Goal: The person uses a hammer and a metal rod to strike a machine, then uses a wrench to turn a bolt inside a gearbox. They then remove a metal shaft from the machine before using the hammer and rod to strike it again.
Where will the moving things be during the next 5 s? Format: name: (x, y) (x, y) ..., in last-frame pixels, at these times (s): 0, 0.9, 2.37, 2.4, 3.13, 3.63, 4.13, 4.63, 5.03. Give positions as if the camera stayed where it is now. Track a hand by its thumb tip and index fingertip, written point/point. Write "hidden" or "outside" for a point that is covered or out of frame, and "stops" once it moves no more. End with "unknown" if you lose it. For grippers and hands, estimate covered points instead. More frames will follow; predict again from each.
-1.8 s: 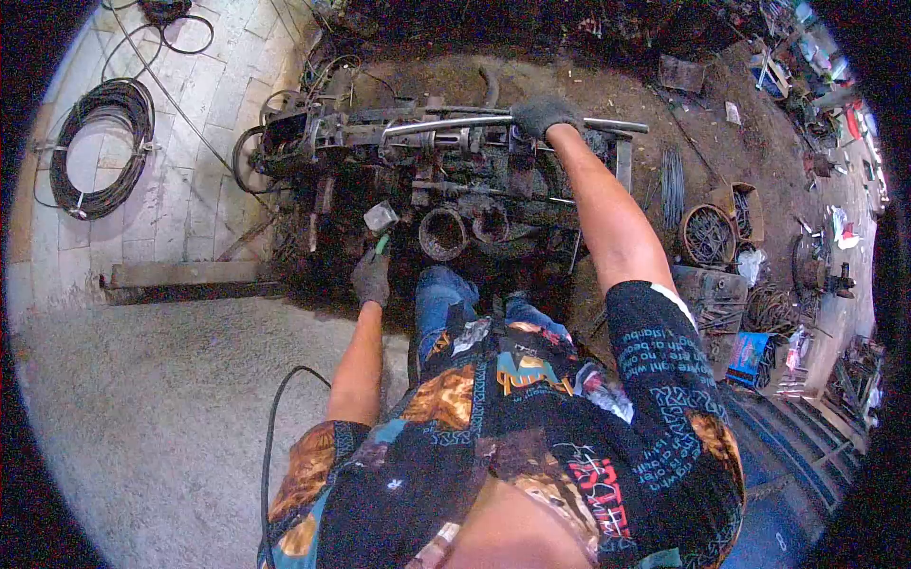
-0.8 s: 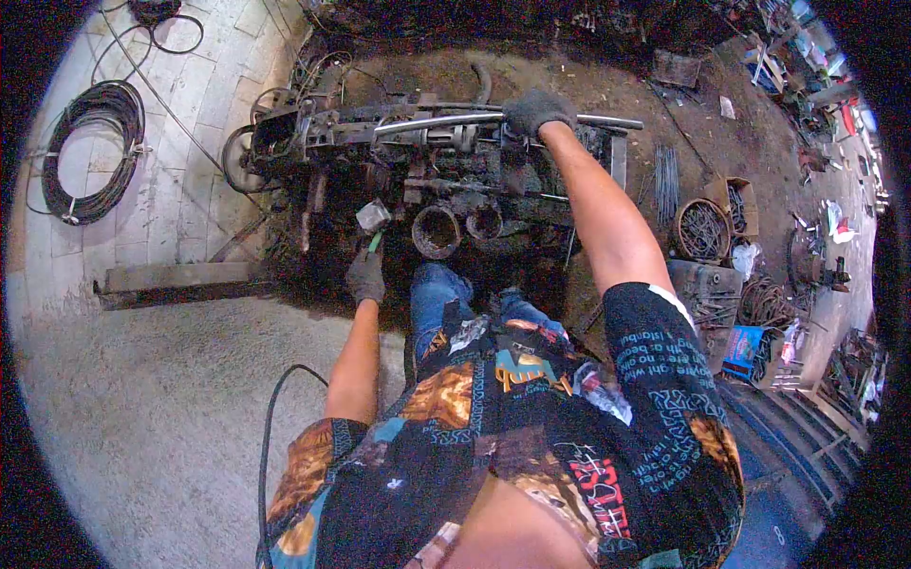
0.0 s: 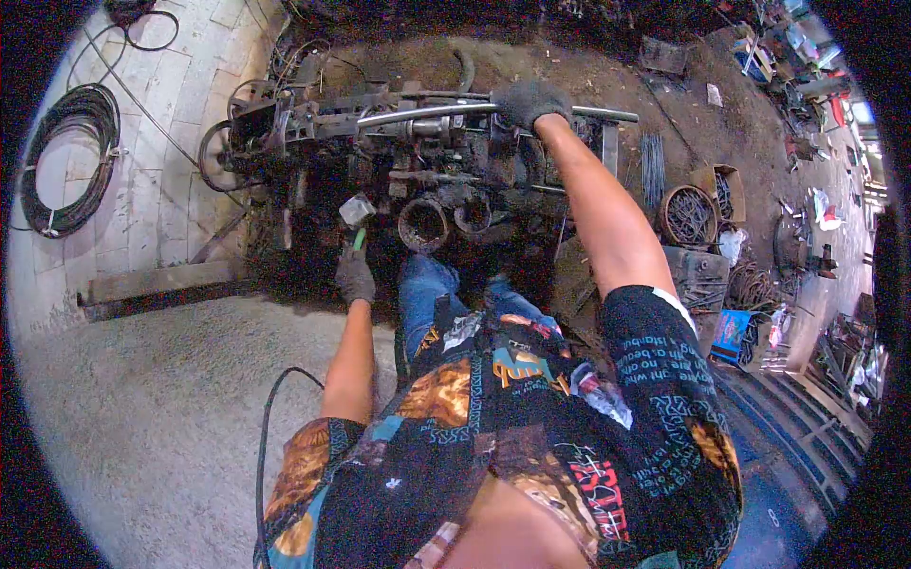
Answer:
thin metal rod: hidden hidden (570, 227) (570, 226) (397, 214) (274, 174) (258, 91) (276, 134) (286, 126)
spoked metal pulley wheel: (225, 156) (225, 156) (225, 156) (225, 156) (220, 157) (245, 147) stops
left hand: (359, 248)/(353, 250) (385, 253)/(382, 251) (321, 241)/(319, 238) (316, 238)/(314, 235) (201, 137)/(200, 133) (221, 131)/(226, 129) (218, 132)/(222, 126) (220, 125)/(226, 125) (220, 125)/(226, 125)
right hand: (495, 92)/(505, 89) (512, 96)/(526, 104) (562, 248)/(568, 238) (561, 257)/(565, 249) (401, 256)/(411, 241) (263, 153)/(269, 146) (250, 112)/(249, 99) (260, 127)/(265, 126) (264, 129)/(275, 128)

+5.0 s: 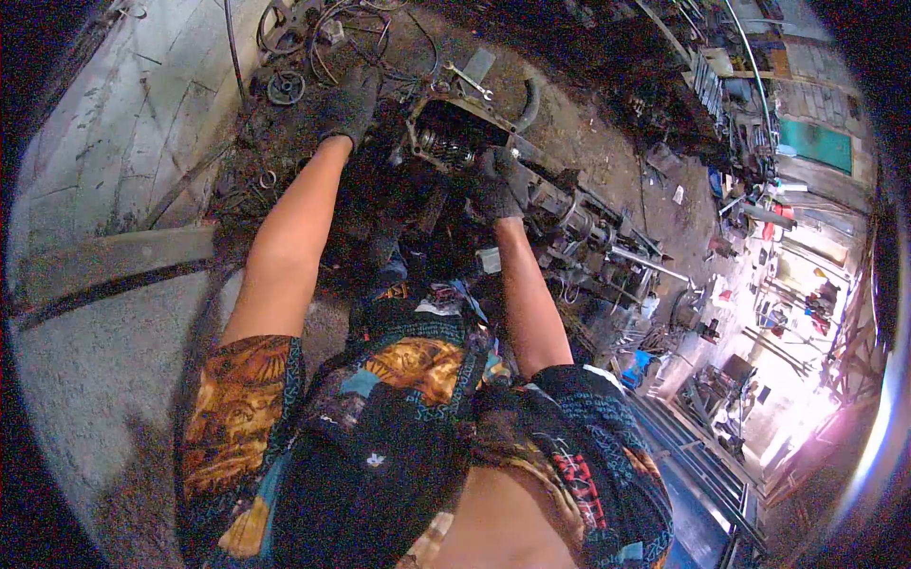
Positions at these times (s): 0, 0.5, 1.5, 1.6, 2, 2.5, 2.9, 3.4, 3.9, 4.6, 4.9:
thin metal rod: (527, 185) (556, 226) (560, 186) (564, 188) (563, 197) (567, 179) (568, 181) (554, 197) (558, 199) (556, 190) (563, 182)
left hand: (375, 76)/(367, 75) (375, 76)/(368, 68) (346, 131)/(337, 115) (342, 156)/(328, 140) (345, 125)/(329, 104) (354, 133)/(341, 114) (352, 161)/(339, 160) (368, 101)/(349, 88) (359, 141)/(343, 120) (378, 105)/(377, 78) (356, 116)/(346, 96)
right hand: (482, 156)/(489, 159) (513, 189)/(508, 187) (505, 181)/(512, 175) (504, 180)/(512, 175) (506, 181)/(513, 171) (505, 173)/(513, 163) (502, 180)/(510, 175) (497, 184)/(502, 172) (506, 184)/(513, 175) (508, 179)/(511, 166) (505, 179)/(510, 164)

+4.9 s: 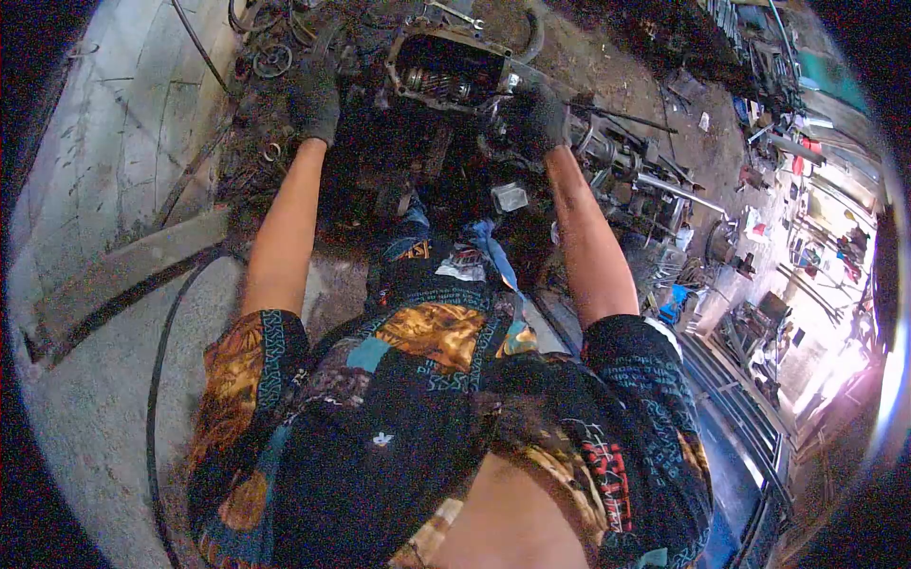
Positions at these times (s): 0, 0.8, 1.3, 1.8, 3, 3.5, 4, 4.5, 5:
thin metal rod: (578, 107) (585, 126) (580, 127) (608, 228) (638, 228) hidden hidden hidden hidden
spoked metal pulley wheel: (327, 74) (330, 71) (321, 60) (323, 80) (305, 75) stops
green-handled lever: hidden hidden hidden hidden hidden hidden (489, 225) (515, 231) (506, 222)
left hand: (333, 71)/(318, 54) (332, 66)/(326, 48) (326, 66)/(323, 54) (351, 74)/(335, 51) (506, 230)/(497, 209) (465, 210)/(477, 199) (486, 231)/(486, 212) (527, 231)/(498, 217) (525, 223)/(494, 209)
right hand: (511, 109)/(515, 93) (526, 109)/(527, 98) (523, 103)/(525, 96) (605, 249)/(603, 242) (633, 234)/(638, 227) (668, 181)/(673, 169) (662, 166)/(662, 162) (684, 193)/(681, 184) (686, 207)/(686, 189)

